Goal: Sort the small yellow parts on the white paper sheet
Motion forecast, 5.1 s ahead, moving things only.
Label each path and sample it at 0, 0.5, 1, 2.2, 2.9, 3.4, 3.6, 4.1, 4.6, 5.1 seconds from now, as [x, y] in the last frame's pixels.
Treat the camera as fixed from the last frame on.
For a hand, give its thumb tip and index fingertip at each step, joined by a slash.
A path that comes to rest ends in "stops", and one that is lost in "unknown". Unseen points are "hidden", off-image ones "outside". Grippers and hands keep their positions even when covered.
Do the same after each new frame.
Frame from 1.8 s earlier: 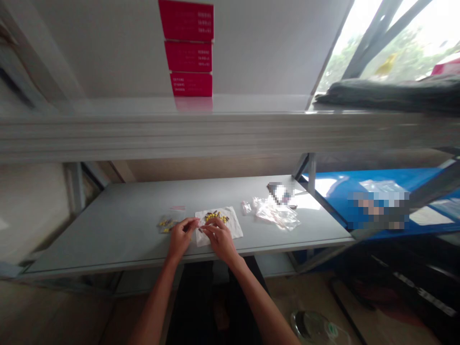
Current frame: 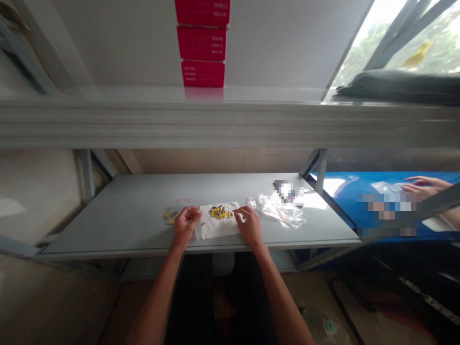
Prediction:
small clear zip bag with yellow parts: [198, 225] [199, 226] [200, 227] [200, 226] [200, 226] [199, 225] [200, 224] [200, 227] [203, 226] [208, 231]
left hand: [200, 213]/[197, 211] [202, 214]/[201, 215] [204, 216]/[203, 218] [202, 214]/[200, 216] [203, 215]/[203, 217] [202, 213]/[201, 213] [203, 214]/[201, 213] [203, 214]/[203, 215] [202, 214]/[203, 214] [206, 220]/[206, 224]
right hand: [236, 213]/[231, 212] [231, 215]/[227, 216] [209, 218]/[207, 218] [230, 214]/[226, 215] [209, 221]/[204, 220] [224, 217]/[220, 217] [221, 215]/[217, 216] [208, 219]/[206, 220] [213, 216]/[209, 219] [214, 218]/[218, 222]

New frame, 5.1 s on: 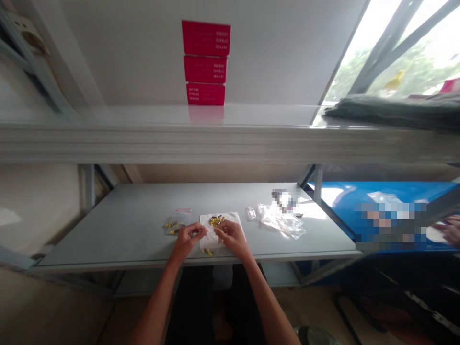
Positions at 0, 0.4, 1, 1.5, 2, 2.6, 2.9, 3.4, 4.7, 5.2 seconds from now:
small clear zip bag with yellow parts: [209, 241] [209, 240] [211, 244] [214, 245] [213, 244] [212, 243] [211, 244] [211, 247] [177, 221] [178, 221]
left hand: [208, 230]/[207, 233] [207, 230]/[206, 230] [210, 229]/[210, 231] [212, 232]/[211, 233] [210, 229]/[209, 233] [211, 230]/[210, 232] [210, 231]/[211, 233] [212, 231]/[211, 233] [189, 219]/[189, 212] [187, 224]/[192, 218]
right hand: [215, 228]/[219, 232] [214, 228]/[215, 232] [216, 229]/[216, 233] [216, 230]/[215, 233] [218, 228]/[218, 234] [219, 228]/[217, 233] [217, 229]/[215, 234] [214, 231]/[214, 236] [230, 222]/[222, 231] [255, 211]/[254, 198]

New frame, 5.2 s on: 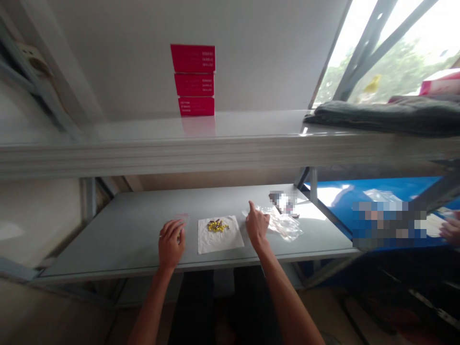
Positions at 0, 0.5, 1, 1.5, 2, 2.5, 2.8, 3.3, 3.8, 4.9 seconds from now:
small clear zip bag with red seal: [247, 216] [218, 227] [214, 238] [211, 242] [198, 238] [201, 240] [202, 240] [202, 237] [202, 237] [203, 241]
left hand: [184, 231]/[189, 225] [206, 227]/[207, 226] [210, 235]/[210, 232] [211, 235]/[211, 232] [198, 228]/[197, 224] [204, 230]/[203, 226] [204, 231]/[203, 227] [204, 230]/[204, 227] [203, 230]/[203, 226] [206, 231]/[207, 230]
right hand: [251, 215]/[249, 203] [230, 221]/[228, 219] [222, 232]/[220, 233] [215, 241]/[211, 241] [225, 229]/[219, 227] [219, 229]/[216, 229] [219, 229]/[216, 228] [222, 219]/[219, 219] [218, 219]/[219, 216] [218, 233]/[215, 233]

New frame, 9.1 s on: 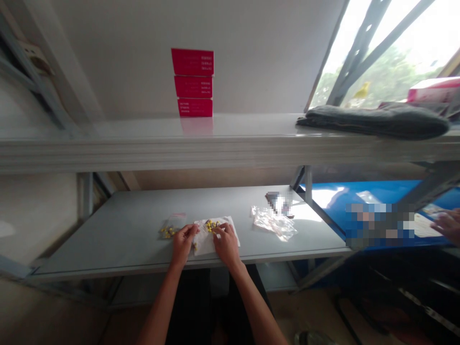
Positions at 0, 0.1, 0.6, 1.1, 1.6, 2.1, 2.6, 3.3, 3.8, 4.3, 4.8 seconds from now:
small clear zip bag with red seal: [197, 238] [197, 238] [200, 242] [197, 239] [202, 241] [204, 238] [213, 245] [208, 251] stops
left hand: [198, 226]/[199, 227] [198, 227]/[200, 228] [206, 232]/[206, 232] [194, 224]/[196, 226] [205, 230]/[205, 230] [201, 228]/[202, 227] [198, 228]/[203, 225] [206, 235]/[205, 239] stops
right hand: [217, 234]/[211, 231] [217, 234]/[211, 233] [212, 232]/[209, 233] [222, 232]/[216, 230] [215, 231]/[214, 232] [215, 231]/[211, 232] [218, 234]/[217, 235] [210, 237]/[211, 241] stops

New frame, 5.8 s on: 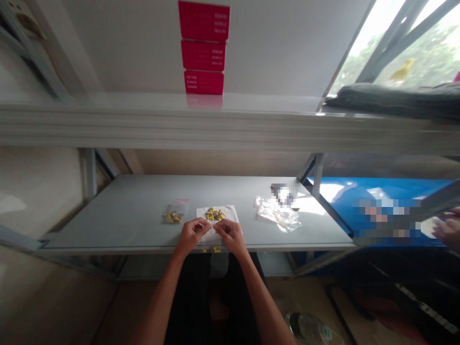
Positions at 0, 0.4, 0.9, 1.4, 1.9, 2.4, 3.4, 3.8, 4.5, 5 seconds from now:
small clear zip bag with red seal: [211, 239] [211, 238] [211, 237] [211, 235] [212, 239] [212, 231] [166, 209] [177, 210] [173, 212] [173, 212]
empty clear zip bag: hidden hidden hidden hidden hidden hidden hidden [256, 205] [210, 218] [206, 223]
left hand: [210, 225]/[209, 228] [210, 226]/[210, 226] [209, 223]/[209, 224] [208, 223]/[208, 225] [211, 226]/[210, 229] [205, 221]/[206, 222] [170, 201]/[169, 197] [192, 216]/[190, 204] [210, 212]/[208, 209] [205, 218]/[207, 214]
right hand: [215, 224]/[215, 230] [216, 223]/[215, 231] [218, 222]/[216, 232] [216, 222]/[214, 228] [213, 225]/[213, 236] [223, 220]/[220, 230] [220, 219]/[217, 229] [252, 201]/[254, 191] [213, 211]/[211, 201] [219, 217]/[216, 217]

